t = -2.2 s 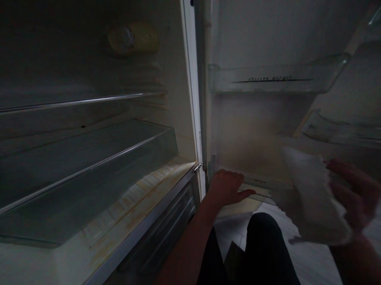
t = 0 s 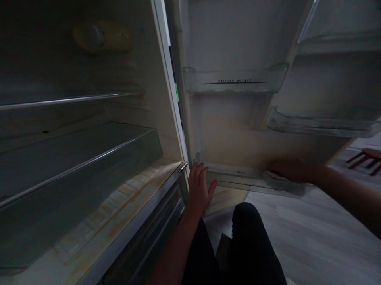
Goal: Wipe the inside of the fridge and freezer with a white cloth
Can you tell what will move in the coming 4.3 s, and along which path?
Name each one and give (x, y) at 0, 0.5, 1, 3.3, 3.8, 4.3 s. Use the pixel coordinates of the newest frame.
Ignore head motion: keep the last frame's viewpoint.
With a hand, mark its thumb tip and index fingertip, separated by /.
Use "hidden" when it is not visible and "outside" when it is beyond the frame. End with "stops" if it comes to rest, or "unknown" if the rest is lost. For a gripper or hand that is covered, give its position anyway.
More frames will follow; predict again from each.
white cloth: (283, 181) (245, 200) (239, 214) (242, 176) (278, 164) (226, 168)
left hand: (215, 180)/(208, 168) (237, 205)/(226, 173) (223, 195)/(219, 184) (224, 179)/(217, 175) (232, 173)/(222, 170) (232, 173)/(220, 168)
right hand: (272, 168)/(269, 173) (245, 193)/(244, 186) (249, 205)/(248, 199) (247, 166)/(244, 166) (285, 153)/(283, 156) (223, 161)/(216, 163)

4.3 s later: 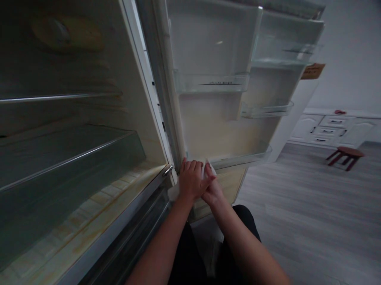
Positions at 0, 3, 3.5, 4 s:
white cloth: (208, 169) hidden (184, 247) (190, 279)
white fridge door with clear shelves: (235, 85) hidden hidden outside

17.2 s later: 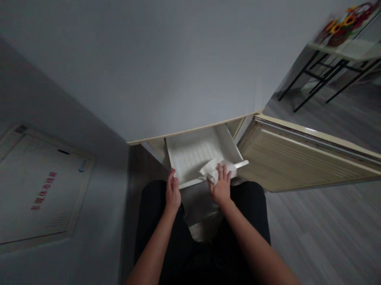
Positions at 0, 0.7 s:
white cloth: (217, 169) (241, 165)
left hand: (175, 180)/(176, 171) (207, 195)/(204, 179)
right hand: (208, 181)/(210, 173) (234, 170)/(237, 162)

